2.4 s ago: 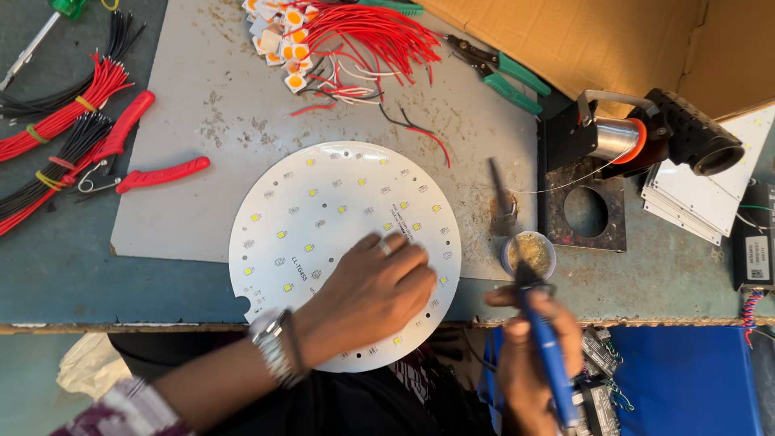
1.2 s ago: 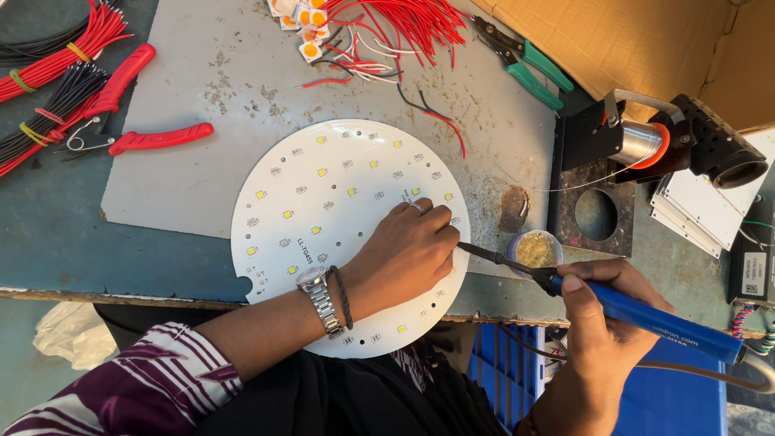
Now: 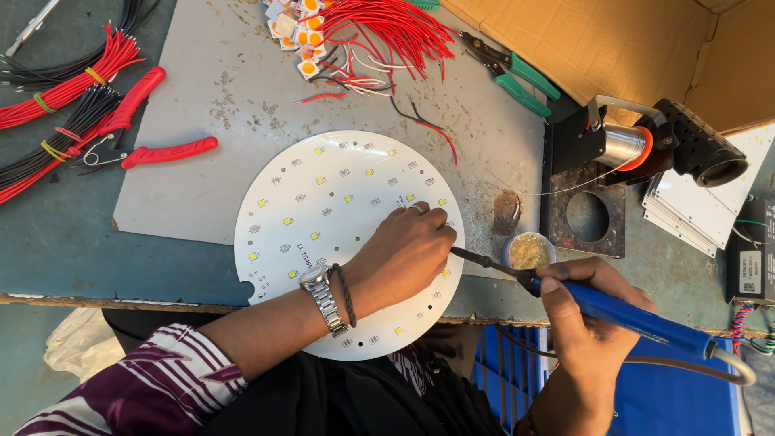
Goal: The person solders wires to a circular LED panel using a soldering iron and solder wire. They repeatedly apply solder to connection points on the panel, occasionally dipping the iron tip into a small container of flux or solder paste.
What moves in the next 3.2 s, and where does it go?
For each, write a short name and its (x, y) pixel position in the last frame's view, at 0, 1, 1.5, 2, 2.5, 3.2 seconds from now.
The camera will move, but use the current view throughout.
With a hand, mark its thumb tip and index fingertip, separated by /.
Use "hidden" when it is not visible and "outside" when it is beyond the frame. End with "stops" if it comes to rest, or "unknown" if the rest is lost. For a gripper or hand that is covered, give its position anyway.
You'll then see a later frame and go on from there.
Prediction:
blue soldering iron: (587, 298) (583, 303) (567, 300) (559, 282) (570, 279) (568, 276)
left hand: (438, 256)/(434, 253) (409, 256)/(413, 249) (398, 254)/(408, 244) (382, 272)/(386, 261) stops
right hand: (551, 280)/(552, 272) (548, 285)/(550, 275) (529, 281)/(531, 270) (522, 266)/(525, 255) (534, 265)/(536, 258) (535, 263)/(537, 258)

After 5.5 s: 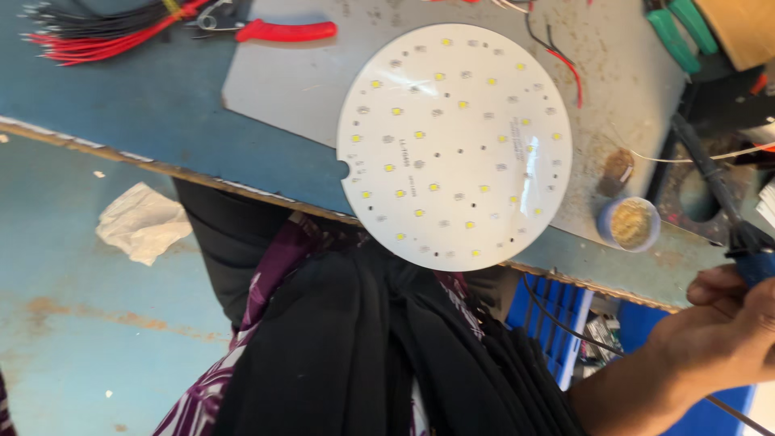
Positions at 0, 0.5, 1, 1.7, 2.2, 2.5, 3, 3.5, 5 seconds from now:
blue soldering iron: (753, 257) (749, 183) (682, 220) (623, 223) (548, 231) (537, 230) (572, 237) (668, 257) (641, 274)
small blue flux container: (630, 224) (630, 224) (630, 224) (630, 224) (630, 224) (630, 224) (630, 224) (630, 224) (604, 240)
short thin wire piece: hidden hidden hidden hidden hidden (460, 230) (506, 229) (571, 226) hidden
right hand: (771, 294)/(724, 290) (770, 359)/(715, 327) (695, 245)/(646, 233) (639, 209)/(586, 227) (484, 238)/(534, 225) (460, 239)/(518, 222) (500, 237)/(561, 234) (574, 245)/(666, 254) (553, 249)/(644, 276)

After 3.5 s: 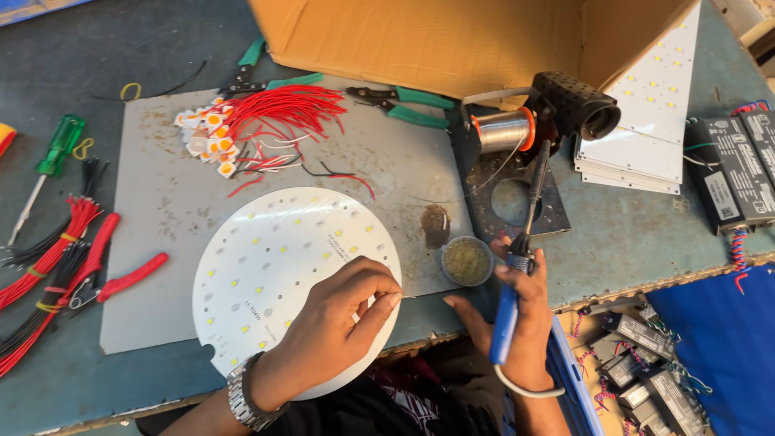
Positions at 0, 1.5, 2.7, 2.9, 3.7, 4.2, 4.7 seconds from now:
blue soldering iron: (516, 269) (491, 301) (426, 283) (441, 281) (500, 236) (460, 253) (356, 234)
small blue flux container: (466, 260) (437, 291) (445, 272) stops
round white LED panel: (297, 291) (297, 291) (333, 299) stops
left hand: (395, 300)/(393, 296) (407, 317)/(399, 311) (247, 321)/(242, 318) (244, 327)/(238, 324) (259, 272)/(249, 272) (264, 278)/(259, 271) (268, 276)/(263, 268)
right hand: (450, 297)/(502, 272) (428, 313)/(474, 308) (403, 311)/(415, 284) (415, 310)/(427, 281) (484, 243)/(502, 224) (467, 250)/(472, 250) (328, 232)/(334, 218)

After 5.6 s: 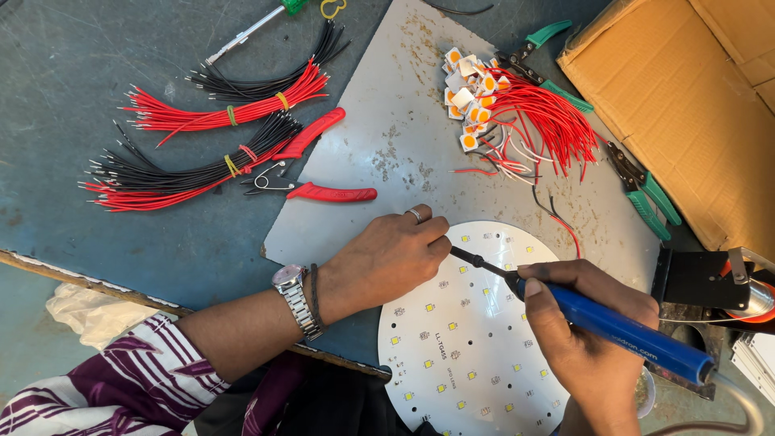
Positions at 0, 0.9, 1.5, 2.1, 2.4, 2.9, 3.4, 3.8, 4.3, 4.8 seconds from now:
blue soldering iron: (575, 310) (591, 309) (583, 306) (621, 324) (631, 329) (595, 312) outside outside hidden hidden
left hand: (426, 263)/(427, 253) (420, 274)/(423, 261) (425, 276)/(414, 267) (425, 276)/(412, 268) (425, 275)/(412, 269) (424, 254)/(441, 234) (410, 248)/(415, 235) (398, 240)/(416, 214) (434, 170)/(434, 168) (334, 8)/(334, 45)
right hand: (536, 284)/(537, 272) (552, 283)/(557, 272) (543, 279)/(544, 266) (587, 292)/(590, 275) (604, 306)/(607, 292) (559, 287)/(563, 275) outside outside (720, 325)/(707, 325) (355, 240)/(322, 154)

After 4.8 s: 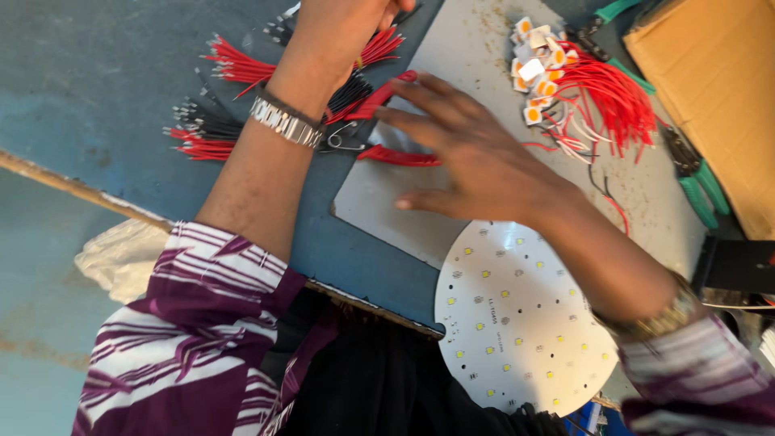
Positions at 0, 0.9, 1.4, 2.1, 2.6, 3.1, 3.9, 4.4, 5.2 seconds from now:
red-handled wire cutters: (373, 128) (641, 186) (559, 200) (550, 197) (547, 203) (558, 208) (658, 398) (710, 261) (668, 215)
left hand: outside/(414, 5) (508, 184)/(514, 165) (475, 246)/(514, 203) (477, 246)/(515, 203) (477, 247)/(515, 202) (477, 236)/(508, 208) (496, 307)/(492, 294) (483, 299)/(480, 289) (540, 325)/(549, 330)
right hand: (413, 207)/(391, 117) (638, 217)/(629, 144) (567, 232)/(530, 195) (570, 232)/(543, 200) (564, 234)/(551, 204) (588, 235)/(553, 198) (622, 389)/(656, 355) (670, 269)/(704, 226) (575, 340)/(592, 338)

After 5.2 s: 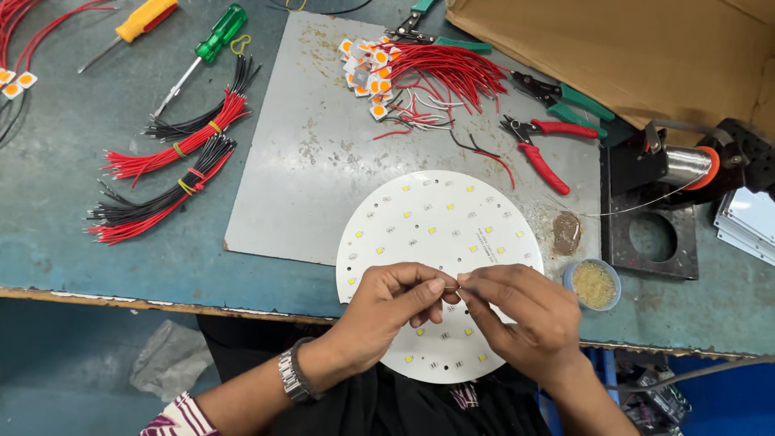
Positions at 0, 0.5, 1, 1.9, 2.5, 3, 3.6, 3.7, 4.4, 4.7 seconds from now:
small blue flux container: (592, 285) (592, 285) (592, 285) (592, 285) (592, 285) (592, 285) (592, 285) (592, 285) (583, 282) (588, 300)
short thin wire piece: (458, 288) (460, 294) (463, 288) (472, 294) (529, 298) (508, 298) (503, 307) (504, 306) hidden hidden
left hand: (436, 284)/(455, 287) (452, 295)/(462, 297) (456, 290)/(467, 291) (465, 294)/(476, 304) (520, 309)/(524, 298) (502, 309)/(498, 300) (498, 315)/(492, 305) (499, 316)/(492, 305) (486, 308)/(486, 297) (503, 314)/(501, 302)
right hand: (465, 286)/(469, 278) (470, 305)/(475, 291) (474, 301)/(476, 287) (480, 302)/(485, 292) (537, 304)/(541, 300) (517, 300)/(523, 295) (508, 305)/(517, 299) (509, 305)/(515, 300) (553, 301)/(623, 276) (551, 313)/(633, 293)

